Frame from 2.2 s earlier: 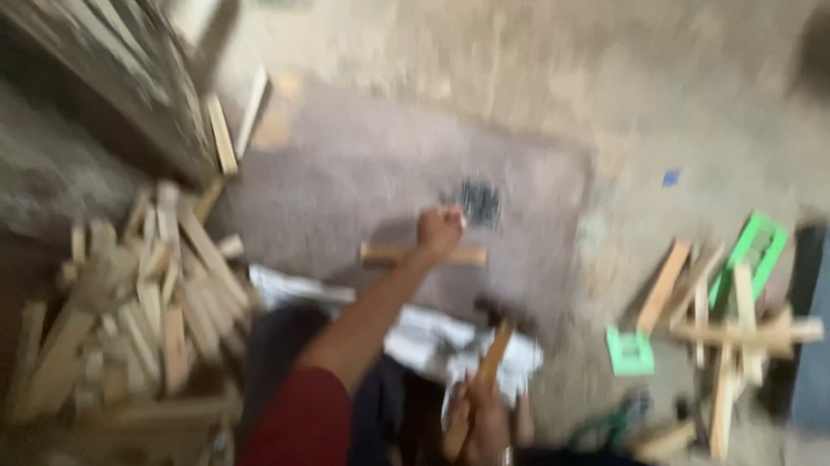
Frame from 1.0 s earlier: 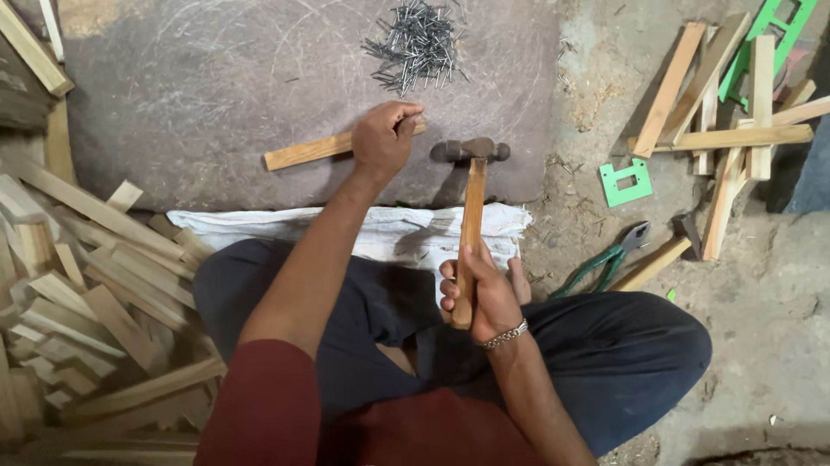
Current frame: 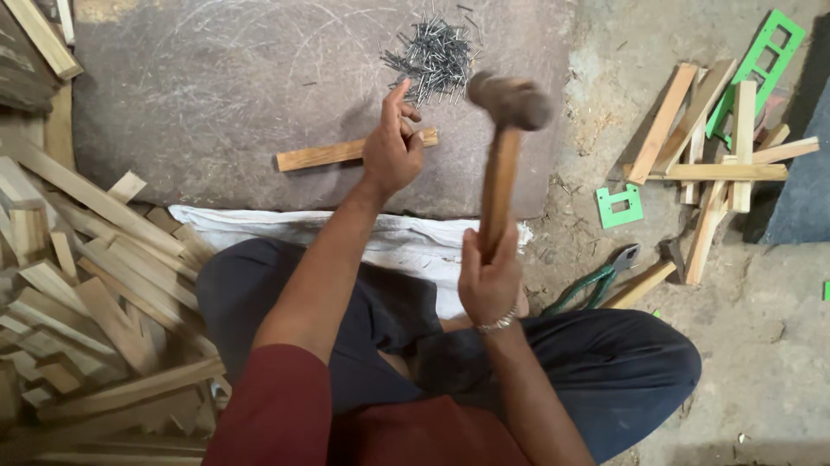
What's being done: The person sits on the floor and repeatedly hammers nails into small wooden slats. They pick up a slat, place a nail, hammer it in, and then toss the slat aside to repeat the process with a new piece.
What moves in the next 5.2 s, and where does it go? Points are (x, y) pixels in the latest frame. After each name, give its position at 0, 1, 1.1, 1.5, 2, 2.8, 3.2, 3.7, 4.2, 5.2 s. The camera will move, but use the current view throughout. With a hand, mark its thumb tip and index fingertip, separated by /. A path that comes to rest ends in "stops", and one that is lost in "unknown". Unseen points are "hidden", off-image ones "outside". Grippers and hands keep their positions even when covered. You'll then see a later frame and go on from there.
ball-peen hammer with wooden handle: (499, 181) (481, 231) (479, 229) (487, 224) (483, 224) (485, 196) (478, 215) (474, 218) (475, 196) (476, 210)
wooden slat: (357, 150) (408, 111) (376, 126) (381, 146) (382, 141) (382, 141) (359, 152) (359, 149) (350, 149) (357, 147)
small metal nail: hidden hidden hidden hidden hidden (389, 100) (425, 142) (427, 141) (422, 143) hidden
left hand: (417, 137)/(402, 82) (359, 90)/(351, 63) (314, 109)/(303, 92) (380, 163)/(371, 138) (420, 97)/(412, 85) (395, 96)/(390, 103) (424, 142)/(425, 136) (426, 140)/(431, 132) (432, 147)/(423, 112) (419, 146)/(409, 98)
right hand: (468, 231)/(501, 204) (462, 263)/(467, 265) (459, 262)/(465, 265) (474, 256)/(470, 251) (464, 252)/(464, 242) (462, 241)/(490, 214) (454, 253)/(464, 233) (451, 249)/(459, 236) (462, 248)/(488, 217) (453, 255)/(470, 239)

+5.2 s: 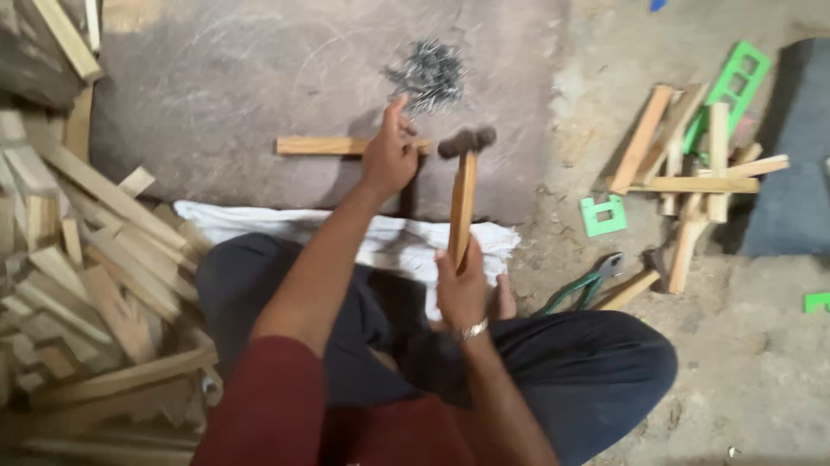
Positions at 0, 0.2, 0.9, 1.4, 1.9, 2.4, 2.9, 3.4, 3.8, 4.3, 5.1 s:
ball-peen hammer with wooden handle: (462, 210) (463, 244) (414, 280) (454, 236) (448, 230) (440, 240) (436, 236) (438, 232) (457, 216) (445, 224) (448, 223)
wooden slat: (351, 146) (359, 154) (529, 147) (635, 142) stops
orange-brown wooden slat: hidden hidden hidden (104, 279) (108, 259) (276, 107) (358, 149) (361, 148) (361, 148) (338, 155) (348, 152)
small metal nail: hidden hidden hidden hidden hidden hidden hidden hidden (388, 86) (391, 157) (409, 146)
left hand: (410, 150)/(402, 104) (393, 152)/(394, 142) (508, 181)/(501, 160) (159, 278)/(134, 305) (129, 280)/(126, 285) (265, 140)/(260, 123) (388, 161)/(387, 131) (391, 97)/(394, 97) (391, 89)/(387, 87) (393, 163)/(398, 148) (411, 146)/(414, 139)
right hand: (439, 252)/(456, 238) (446, 272)/(447, 268) (419, 291)/(408, 312) (443, 258)/(436, 255) (434, 248)/(427, 247) (430, 253)/(420, 254) (428, 249)/(412, 245) (422, 250)/(411, 244) (425, 243)/(439, 243) (422, 244)/(424, 234) (442, 240)/(428, 227)

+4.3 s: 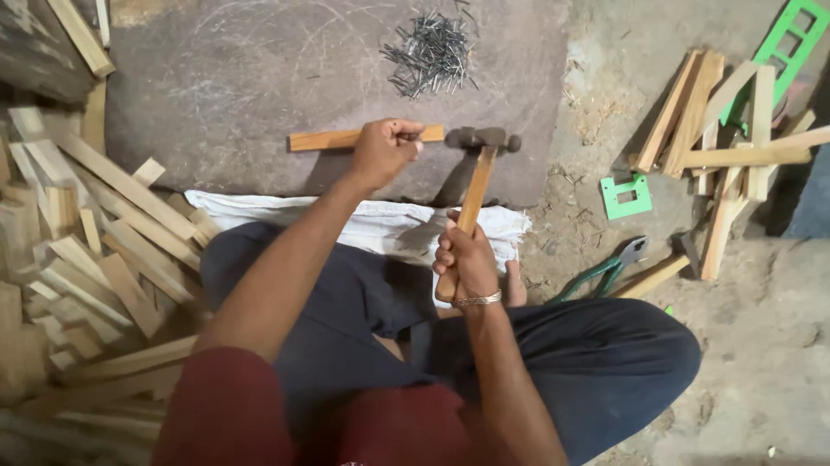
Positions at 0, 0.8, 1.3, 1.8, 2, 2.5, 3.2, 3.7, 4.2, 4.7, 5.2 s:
ball-peen hammer with wooden handle: (472, 205) (475, 203) (475, 189) (471, 160) (500, 165) (482, 192) (488, 216) (492, 209) (492, 199) (495, 217) (481, 201)
orange-brown wooden slat: (363, 137) (371, 133) (363, 135) (361, 130) (361, 131) (364, 130) (336, 137) (372, 132) (392, 128) stops
small metal nail: (416, 137) (435, 125) (432, 130) (432, 126) hidden hidden hidden hidden hidden hidden hidden
left hand: (419, 143)/(424, 128) (437, 124)/(440, 117) (434, 129)/(440, 106) (442, 132)/(421, 78) (435, 130)/(415, 73) (434, 135)/(434, 109) (303, 96)/(262, 88) (390, 150)/(390, 128) (392, 68)/(400, 67) (405, 72)/(410, 65) (421, 154)/(425, 145)
right hand: (449, 225)/(450, 215) (469, 220)/(455, 208) (460, 223)/(493, 189) (458, 213)/(492, 175) (467, 215)/(510, 181) (463, 234)/(493, 202) (471, 235)/(491, 210) (472, 232)/(492, 208) (472, 230)/(489, 206) (470, 247)/(498, 224) (461, 231)/(496, 196)

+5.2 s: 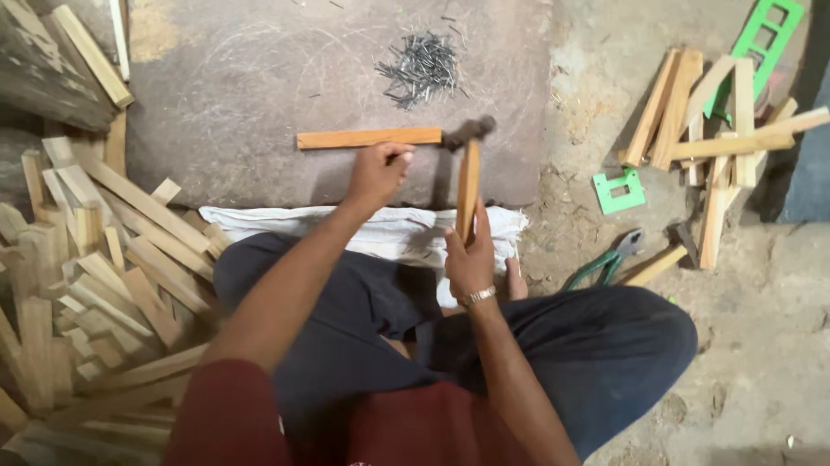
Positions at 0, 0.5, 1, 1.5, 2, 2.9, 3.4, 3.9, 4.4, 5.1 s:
ball-peen hammer with wooden handle: (467, 197) (478, 211) (473, 204) (446, 162) (450, 171) (480, 224) (481, 223) (468, 211) (466, 215) (464, 206)
orange-brown wooden slat: (368, 137) (374, 132) (369, 129) (351, 129) (362, 137) (529, 72) (582, 80) (635, 87) (686, 94) (686, 94)
wooden slat: hidden hidden hidden hidden hidden hidden hidden (161, 235) (205, 113) (384, 126)
small metal nail: (409, 154) (430, 127) (431, 131) hidden hidden hidden hidden hidden hidden hidden
left hand: (409, 156)/(412, 148) (431, 129)/(433, 118) (433, 134)/(439, 122) (428, 133)/(413, 86) (417, 140)/(404, 83) (506, 112)/(504, 108) (415, 155)/(400, 136) (180, 201)/(136, 199) (203, 166)/(212, 153) (367, 140)/(367, 120)
right hand: (449, 226)/(482, 191) (459, 241)/(485, 213) (456, 237)/(488, 205) (440, 212)/(460, 169) (447, 214)/(467, 174) (464, 252)/(489, 226) (469, 240)/(485, 215) (456, 233)/(478, 208) (452, 239)/(477, 213) (450, 226)/(477, 203)

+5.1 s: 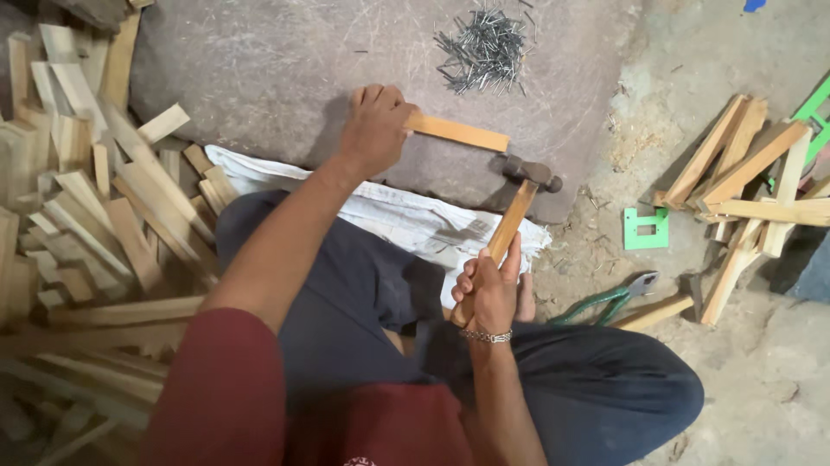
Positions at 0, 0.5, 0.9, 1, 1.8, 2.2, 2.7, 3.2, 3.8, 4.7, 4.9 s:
ball-peen hammer with wooden handle: (503, 236) (512, 230) (507, 238) (507, 232) (514, 227) (513, 226) (513, 222) (505, 185) (512, 199) (524, 241) (521, 241)
wooden slat: (434, 127) (436, 126) (436, 126) (436, 126) (410, 126) (406, 126) (406, 128) (401, 125) (405, 121) (421, 140) (419, 150)
small metal nail: hidden hidden hidden (441, 45) (477, 137) (482, 131) (483, 137) hidden hidden hidden hidden
left hand: (413, 139)/(419, 117) (445, 69)/(443, 68) (444, 57)/(438, 60) (441, 46)/(437, 48) (474, 137)/(476, 132) (484, 131)/(487, 126) (482, 139)/(490, 129) (479, 140)/(481, 86) (462, 131)/(474, 82) (380, 113)/(359, 93) (414, 158)/(410, 130)
right hand: (485, 256)/(516, 234) (486, 259)/(518, 236) (483, 258)/(515, 236) (479, 260)/(514, 236) (486, 255)/(524, 227) (489, 254)/(524, 228) (486, 253)/(528, 223) (485, 241)/(519, 204) (484, 245)/(525, 211) (495, 266)/(534, 238) (493, 267)/(534, 237)

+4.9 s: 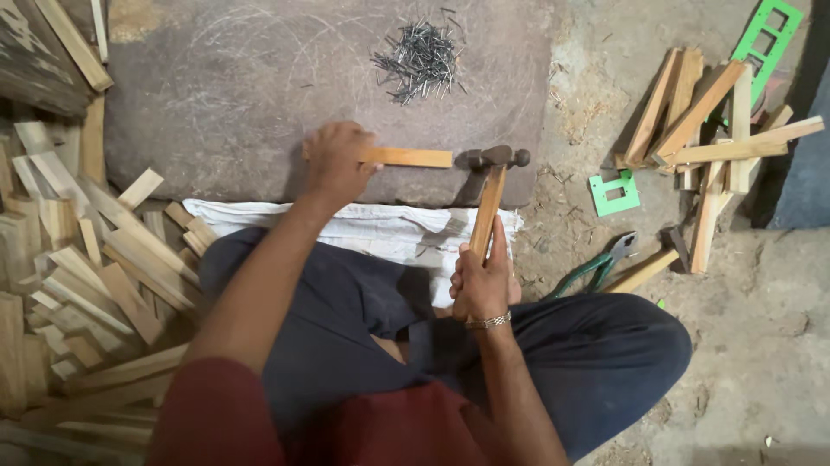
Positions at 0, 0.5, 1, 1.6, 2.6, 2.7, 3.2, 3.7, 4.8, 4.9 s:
ball-peen hammer with wooden handle: (485, 220) (488, 217) (486, 206) (480, 210) (469, 202) (466, 191) (465, 166) (460, 183) (464, 231) (464, 234)
wooden slat: (379, 155) (382, 141) (382, 141) (359, 143) (352, 143) (351, 144) (350, 140) (350, 145) (746, 121) (746, 121)
small metal nail: hidden hidden (405, 92) (424, 136) (424, 136) (420, 137) (419, 133) hidden hidden hidden
left hand: (374, 163)/(365, 138) (402, 99)/(400, 98) (404, 93)/(401, 91) (420, 139)/(424, 132) (426, 137)/(430, 125) (424, 138)/(425, 113) (418, 136)/(404, 83) (410, 132)/(399, 86) (542, 143)/(537, 108) (415, 149)/(404, 123)
right hand: (462, 249)/(497, 215) (464, 246)/(499, 215) (467, 234)/(504, 199) (456, 243)/(489, 209) (451, 238)/(483, 200) (451, 235)/(480, 195) (454, 227)/(477, 188) (448, 230)/(468, 190) (455, 262)/(473, 237) (465, 258)/(469, 247)

